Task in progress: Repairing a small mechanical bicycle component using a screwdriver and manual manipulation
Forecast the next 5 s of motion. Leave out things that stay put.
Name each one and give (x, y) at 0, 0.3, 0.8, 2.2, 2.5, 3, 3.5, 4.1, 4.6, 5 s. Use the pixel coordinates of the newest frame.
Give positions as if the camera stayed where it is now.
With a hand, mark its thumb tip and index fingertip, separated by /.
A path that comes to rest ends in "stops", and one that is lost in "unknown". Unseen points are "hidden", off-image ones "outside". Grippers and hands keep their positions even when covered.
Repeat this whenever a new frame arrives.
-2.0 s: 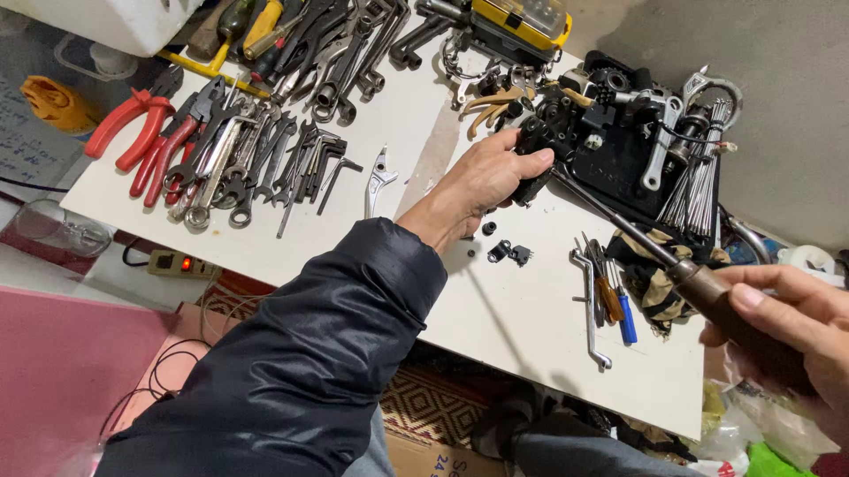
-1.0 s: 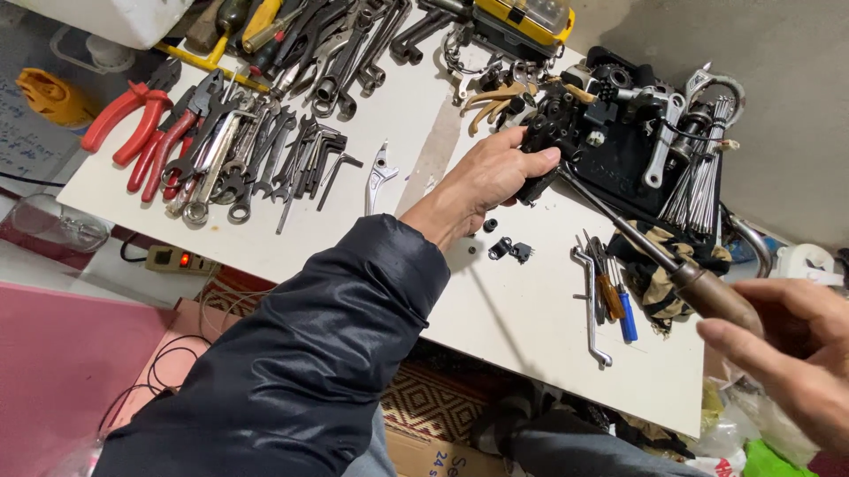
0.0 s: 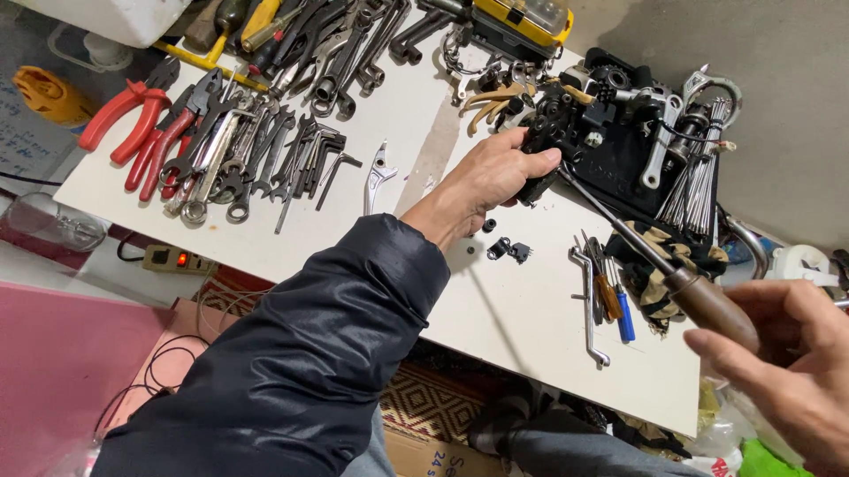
long wooden-handled screwdriver: (679, 278) (675, 282) (676, 277) (681, 281) (670, 287) (673, 301) (682, 303) (665, 314) (658, 312) (659, 306)
left hand: (555, 155)/(551, 160) (556, 153)/(554, 156) (554, 152)/(551, 157) (559, 156)/(557, 163) (556, 157)/(558, 157) (564, 166)/(562, 167) (573, 153)/(572, 148) (558, 116)/(537, 138) (566, 128)/(553, 140) (565, 136)/(559, 144)
right hand: (691, 340)/(721, 297) (729, 307)/(693, 289) (725, 310)/(703, 291) (699, 331)/(709, 283) (728, 306)/(673, 315) (712, 327)/(683, 316) (732, 325)/(692, 349) (705, 353)/(681, 315) (690, 346)/(671, 317) (681, 346)/(687, 306)

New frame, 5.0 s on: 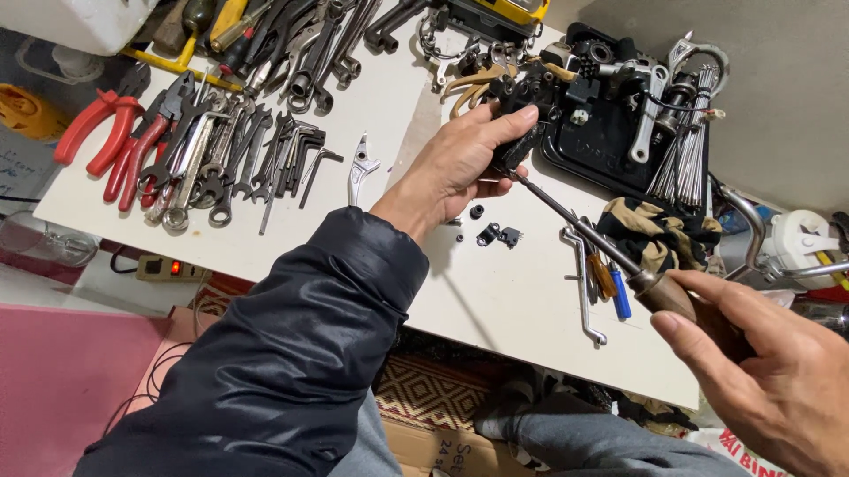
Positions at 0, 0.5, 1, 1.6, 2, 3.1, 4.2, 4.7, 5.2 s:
black brake master cylinder: (517, 129) (519, 126) (523, 126) (526, 126) (528, 127) (525, 131) (505, 135) (505, 139) (505, 148)
long wooden-handled screwdriver: (642, 280) (639, 278) (645, 282) (639, 289) (642, 288) (623, 288) (570, 280) (568, 286) (566, 287)
left hand: (535, 112)/(533, 121) (536, 115)/(530, 118) (541, 119)/(537, 132) (543, 120)/(541, 127) (546, 125)/(544, 130) (542, 127)/(539, 139) (534, 111)/(514, 118) (536, 112)/(506, 116) (531, 123)/(522, 147)
right hand: (665, 318)/(670, 278) (663, 317)/(669, 299) (671, 305)/(658, 294) (640, 341)/(681, 321) (647, 343)/(662, 301) (633, 345)/(663, 330) (579, 323)/(590, 306) (586, 323)/(597, 327) (585, 320)/(602, 337)

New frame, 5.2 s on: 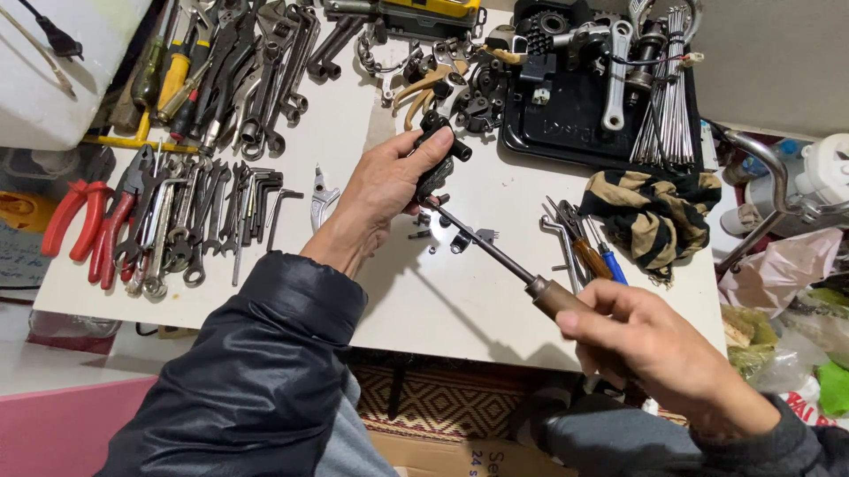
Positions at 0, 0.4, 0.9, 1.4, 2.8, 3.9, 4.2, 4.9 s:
long wooden-handled screwdriver: (536, 286) (537, 291) (544, 284) (542, 285) (535, 295) (525, 294) (518, 296) (529, 286)
right hand: (560, 319)/(582, 335) (542, 343)/(575, 318) (555, 331)/(586, 309) (558, 334)/(583, 309) (543, 354)/(564, 322) (537, 352)/(557, 319) (548, 327)/(537, 356) (545, 341)/(570, 300)

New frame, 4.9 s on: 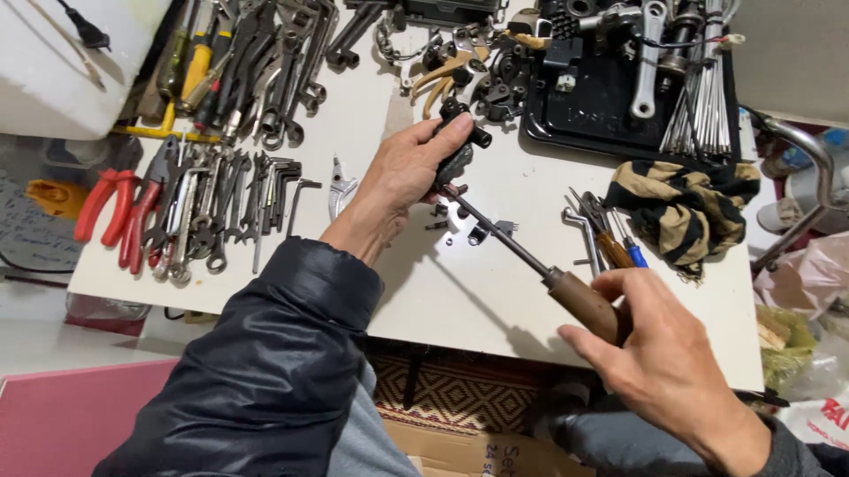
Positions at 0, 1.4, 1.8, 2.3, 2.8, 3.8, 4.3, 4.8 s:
left hand: (470, 114)/(476, 137) (472, 118)/(478, 144) (471, 120)/(477, 146) (470, 119)/(477, 145) (469, 119)/(475, 139) (469, 122)/(465, 130) (470, 119)/(460, 124) (474, 119)/(461, 120)
right hand: (568, 333)/(595, 292) (575, 321)/(562, 293) (582, 312)/(567, 328) (581, 316)/(571, 331) (582, 318)/(584, 344) (569, 332)/(574, 291) (573, 324)/(587, 281) (573, 328)/(589, 286)

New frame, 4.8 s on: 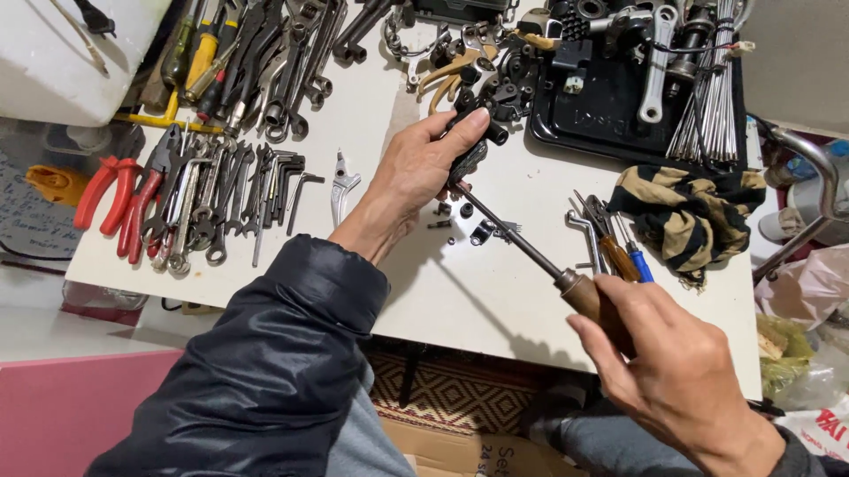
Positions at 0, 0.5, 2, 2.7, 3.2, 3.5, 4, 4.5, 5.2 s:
black brake master cylinder: (468, 139) (472, 134) (456, 136) (472, 130) (453, 148) (462, 155) (466, 157) (462, 163) (469, 162)
long wooden-handled screwdriver: (565, 280) (558, 285) (559, 288) (560, 302) (595, 270) (594, 270) (593, 272) (591, 274) (595, 287)
left hand: (485, 112)/(469, 114) (486, 108)/(481, 110) (471, 113)/(435, 145) (491, 111)/(483, 131) (461, 97)/(459, 133) (477, 113)/(471, 144) (486, 123)/(469, 150) (489, 131)/(458, 158) (500, 136)/(456, 124)
right hand: (576, 324)/(594, 283) (573, 330)/(573, 300) (573, 327)/(585, 283) (579, 335)/(566, 306) (615, 308)/(607, 270) (611, 305)/(606, 268) (610, 310)/(608, 270) (608, 315)/(607, 270) (603, 326)/(617, 275)

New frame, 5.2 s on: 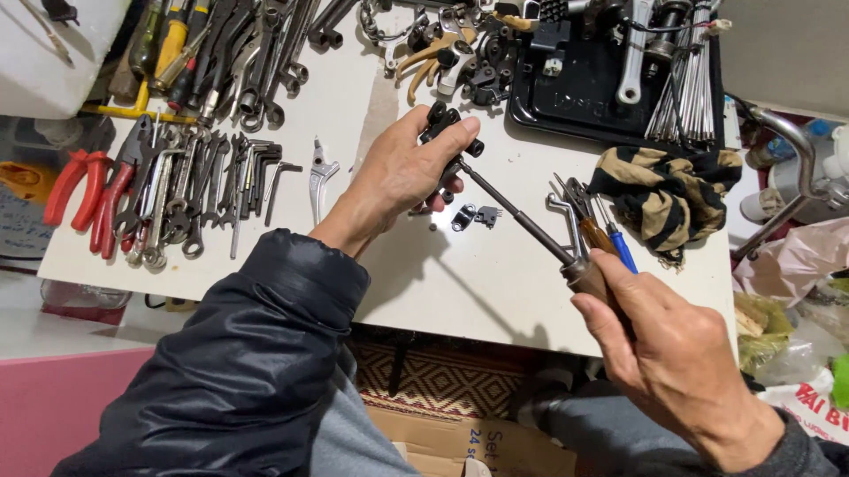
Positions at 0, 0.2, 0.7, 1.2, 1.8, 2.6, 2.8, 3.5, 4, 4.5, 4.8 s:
black brake master cylinder: (447, 146) (448, 146) (442, 134) (433, 140) (438, 144) (403, 145) (426, 154) (465, 181) (483, 194) (498, 198) (505, 202)
long wooden-handled screwdriver: (574, 268) (572, 276) (566, 282) (558, 275) (565, 278) (588, 229) (578, 241) (548, 252) (568, 253) stops
black and tan striped rag: (667, 196) (667, 196) (667, 196) (667, 196) (667, 196) (667, 196) (667, 196) (667, 196) (667, 196) (699, 184) (646, 204)
left hand: (475, 117)/(434, 108) (475, 128)/(430, 105) (479, 121)/(454, 137) (460, 116)/(446, 138) (467, 130)/(437, 155) (404, 70)/(421, 122) (422, 78)/(446, 135) (469, 112)/(479, 162) (484, 123)/(499, 176) (500, 125)/(508, 180) (503, 134)/(520, 183)
right hand: (583, 306)/(596, 255) (580, 315)/(586, 264) (594, 300)/(566, 284) (572, 326)/(576, 283) (581, 321)/(584, 272) (609, 263)/(605, 235) (586, 265)/(587, 241) (533, 284)/(551, 239) (617, 214)/(646, 187) (742, 180)/(757, 184) (671, 212)/(677, 191)

